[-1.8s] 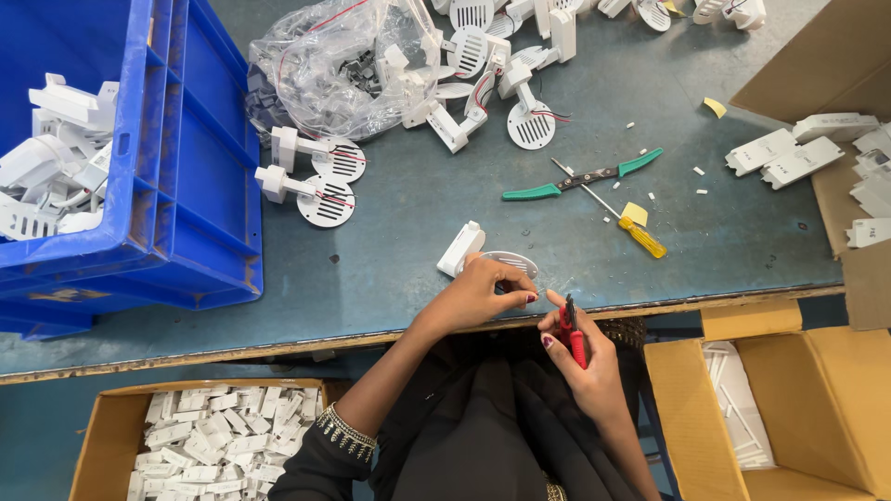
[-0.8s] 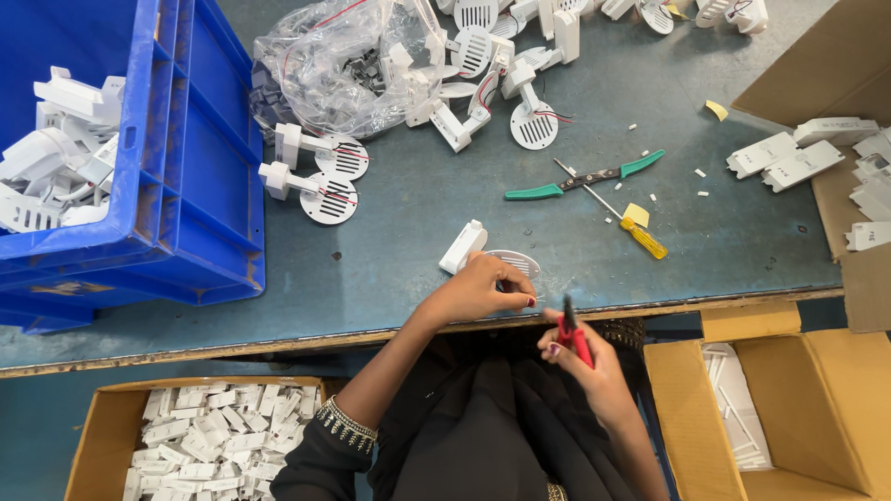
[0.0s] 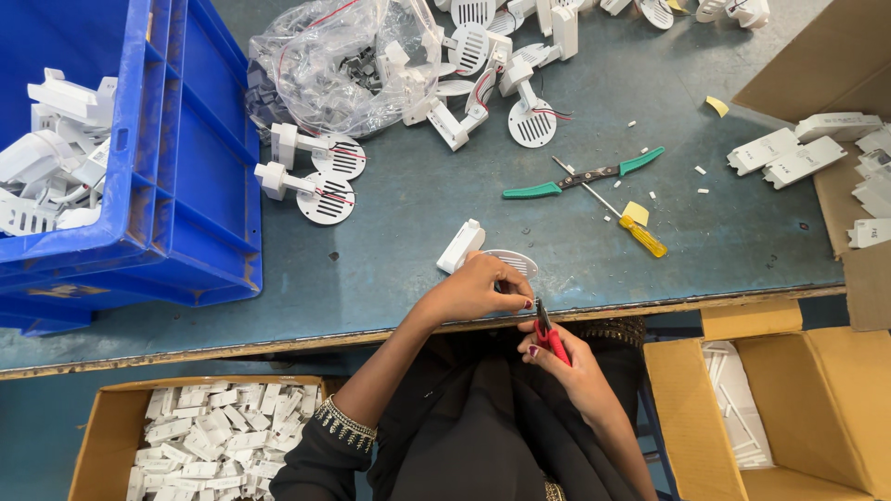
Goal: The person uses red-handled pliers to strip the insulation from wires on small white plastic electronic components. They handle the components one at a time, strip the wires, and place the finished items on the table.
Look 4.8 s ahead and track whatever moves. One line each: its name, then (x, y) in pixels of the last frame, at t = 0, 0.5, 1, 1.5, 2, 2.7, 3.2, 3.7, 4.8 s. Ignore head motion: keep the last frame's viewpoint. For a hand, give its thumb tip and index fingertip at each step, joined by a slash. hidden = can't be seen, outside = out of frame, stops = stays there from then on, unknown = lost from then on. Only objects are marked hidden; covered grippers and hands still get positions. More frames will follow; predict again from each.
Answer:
red-handled pliers: (548, 335) (549, 337) (551, 333) (549, 333) (608, 321) (628, 317) (588, 285) (547, 229) (569, 226)
white wired component with slotted disc: (480, 255) (479, 255) (481, 254) (479, 254) (436, 221) (355, 173) stops
white wired component with slotted disc: (462, 117) (462, 117) (462, 117) (462, 117) (462, 117) (458, 93) (487, 235) (474, 236) (485, 227)
left hand: (525, 305)/(529, 299) (525, 305)/(529, 300) (525, 305)/(530, 300) (526, 299)/(530, 295) (481, 261)/(481, 261) (491, 128)/(460, 86) (475, 258)/(480, 222) (502, 239)/(497, 220) (521, 213)/(520, 204)
right hand: (533, 350)/(523, 329) (537, 349)/(525, 340) (534, 338)/(540, 354) (537, 344)/(529, 346) (585, 318)/(583, 327) (603, 320)/(601, 325) (569, 292)/(562, 280) (531, 238)/(536, 232) (548, 229)/(550, 220)

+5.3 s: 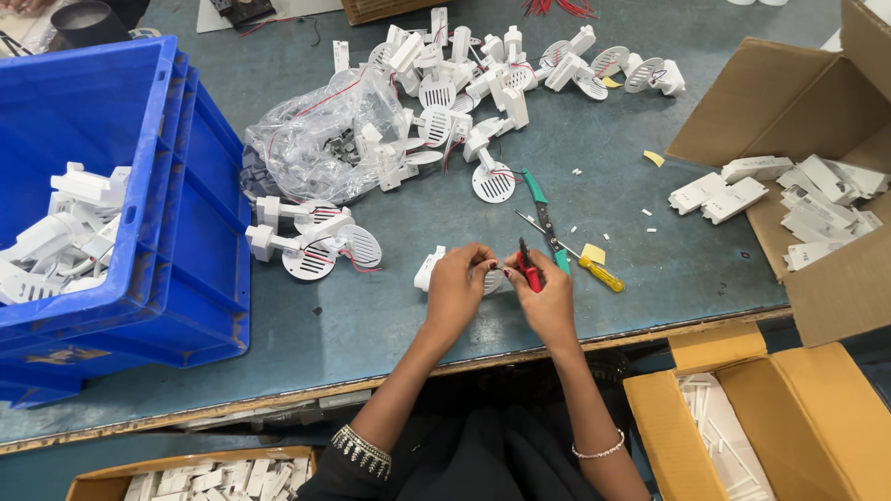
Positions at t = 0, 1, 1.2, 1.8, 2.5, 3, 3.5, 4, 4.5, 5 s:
red-handled pliers: (528, 269) (524, 265) (523, 265) (499, 330) (498, 330) (500, 327) (504, 324) (506, 320) (513, 310) (624, 268)
white wired component with slotted disc: (451, 271) (441, 273) (439, 273) (438, 273) (435, 275) (435, 273) (436, 273) (440, 268) (444, 267) (378, 216)
left hand: (491, 263)/(489, 260) (479, 276)/(482, 274) (481, 275)/(485, 277) (474, 286)/(475, 292) (476, 288)/(476, 295) (476, 288)/(477, 295) (476, 288)/(477, 295) (480, 281)/(482, 283) (485, 279)/(486, 280) (404, 218)/(408, 212)
right hand: (507, 271)/(510, 262) (498, 270)/(507, 261) (498, 273)/(506, 261) (488, 331)/(481, 333) (484, 327)/(482, 338) (486, 325)/(482, 336) (485, 324)/(496, 343) (492, 311)/(493, 332) (496, 316)/(503, 326) (608, 262)/(622, 254)

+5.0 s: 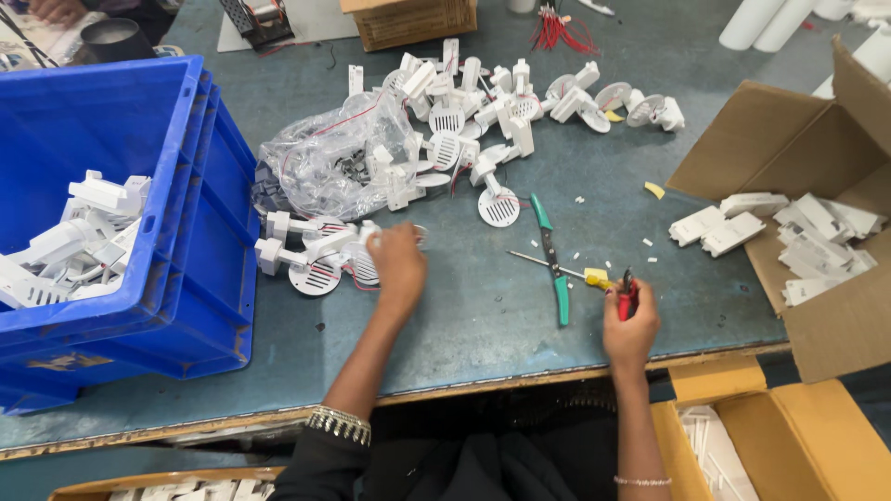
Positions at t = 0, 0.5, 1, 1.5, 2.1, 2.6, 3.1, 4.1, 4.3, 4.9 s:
red-handled pliers: (626, 296) (629, 294) (636, 296) (620, 317) (535, 337) (539, 343) (539, 353) (524, 397) stops
white wired component with slotted disc: (493, 192) (494, 192) (483, 191) (454, 316) (454, 340) (456, 336) (458, 340) (456, 332) stops
left hand: (412, 239)/(416, 234) (501, 208)/(503, 196) (516, 201)/(518, 202) (482, 308)/(485, 305) (491, 352)/(497, 344) (498, 356)/(504, 352) (495, 357)/(504, 356) (496, 364)/(500, 364) stops
right hand: (611, 290)/(624, 282) (610, 291)/(633, 286) (618, 291)/(639, 287) (609, 302)/(618, 294) (515, 345)/(510, 343) (516, 350)/(513, 353) (521, 358)/(516, 363) (511, 404)/(504, 414) stops

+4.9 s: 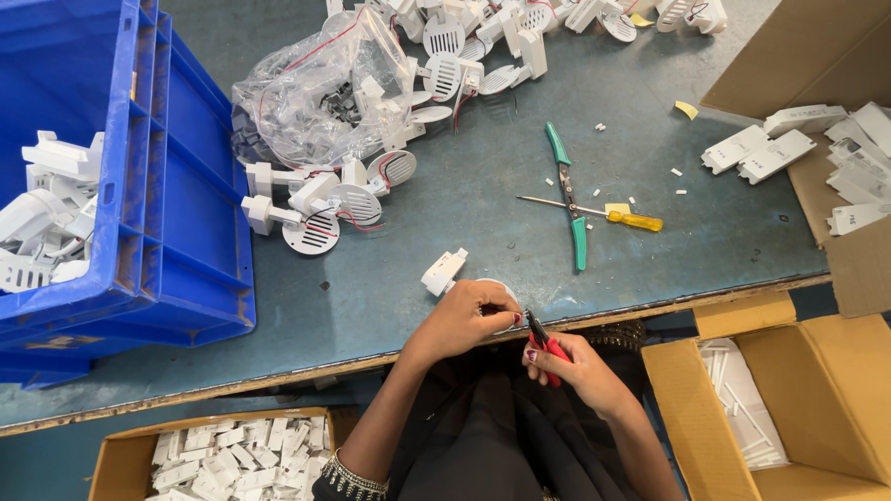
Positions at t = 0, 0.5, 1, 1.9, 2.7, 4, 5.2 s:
red-handled pliers: (546, 345) (546, 342) (545, 344) (549, 344) (668, 232) (668, 224) (611, 307)
white wired component with slotted disc: (466, 285) (465, 285) (464, 287) (466, 289) (407, 224) (381, 239) (381, 239)
white wired component with slotted disc: (408, 121) (408, 121) (408, 121) (408, 121) (408, 121) (463, 213) (512, 282)
left hand: (513, 318)/(517, 315) (513, 318)/(516, 315) (512, 319)/(516, 316) (512, 322)/(514, 318) (371, 225)/(375, 220) (473, 203)/(479, 192) (538, 274)/(530, 268)
right hand: (531, 352)/(527, 362) (534, 353)/(531, 363) (533, 354)/(533, 366) (531, 351)/(547, 370) (650, 225)/(652, 221) (649, 218)/(648, 213) (592, 305)/(583, 291)

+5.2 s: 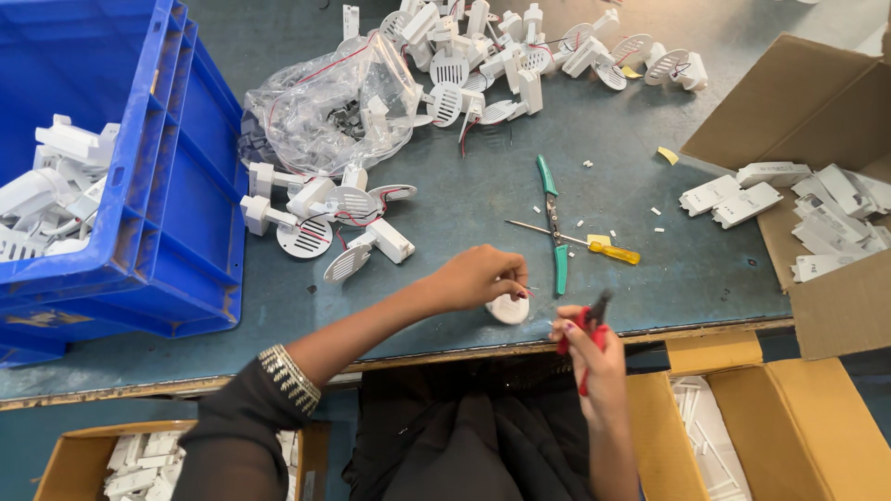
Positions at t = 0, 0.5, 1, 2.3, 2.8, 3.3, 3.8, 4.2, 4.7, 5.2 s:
red-handled pliers: (590, 331) (577, 307) (581, 304) hidden hidden (605, 325) (556, 354) (535, 362) (538, 362) (544, 358)
left hand: (524, 294)/(516, 288) (535, 294)/(532, 296) (540, 298)/(536, 300) unknown
right hand: (572, 327)/(565, 314) (551, 305)/(548, 304) (553, 306)/(551, 308) unknown

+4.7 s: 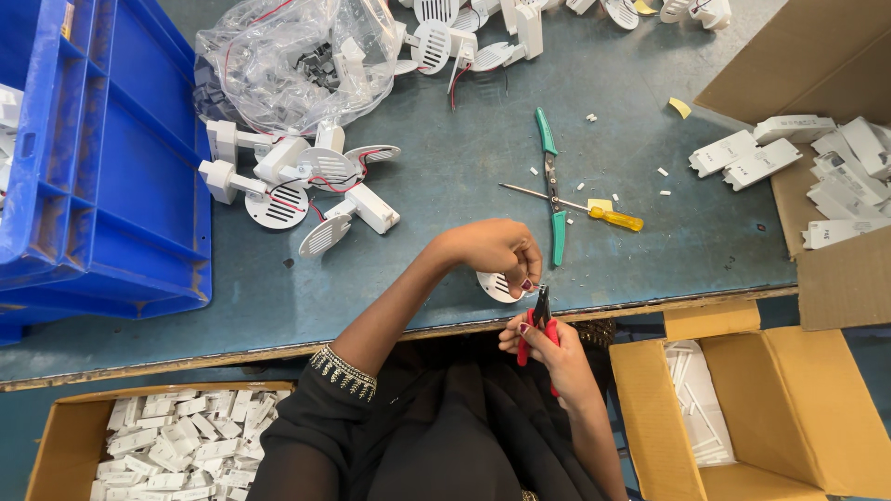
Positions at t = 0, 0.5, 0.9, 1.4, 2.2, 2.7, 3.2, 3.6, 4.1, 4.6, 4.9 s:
red-handled pliers: (539, 331) (544, 326) (548, 319) (549, 316) (622, 273) (673, 234) (687, 235) (688, 235) (683, 232) (687, 252) (599, 281)
white wired component with slotted disc: (494, 276) (495, 275) (493, 276) (492, 274) (492, 275) (424, 170) (418, 157) stops
white wired component with slotted disc: (368, 65) (368, 65) (368, 65) (368, 65) (368, 65) (368, 65) (368, 65) (368, 65) (451, 10) (495, 276) (479, 270)
left hand: (511, 292)/(528, 288) (511, 292)/(530, 289) (512, 292)/(531, 284) (515, 282)/(531, 277) (523, 265)/(535, 266) (406, 133)/(405, 130) (436, 75)/(432, 63) (431, 46)/(432, 46) outside (517, 240)/(513, 239) (542, 262)/(546, 258)
right hand: (526, 323)/(513, 325) (529, 320)/(523, 334) (530, 310)/(533, 333) (537, 307)/(523, 322) (601, 262)/(600, 271) (655, 222)/(659, 219) (667, 223)/(670, 220) (670, 220)/(673, 218) (664, 221)/(668, 216) (664, 236)/(668, 233) (574, 280)/(571, 271)

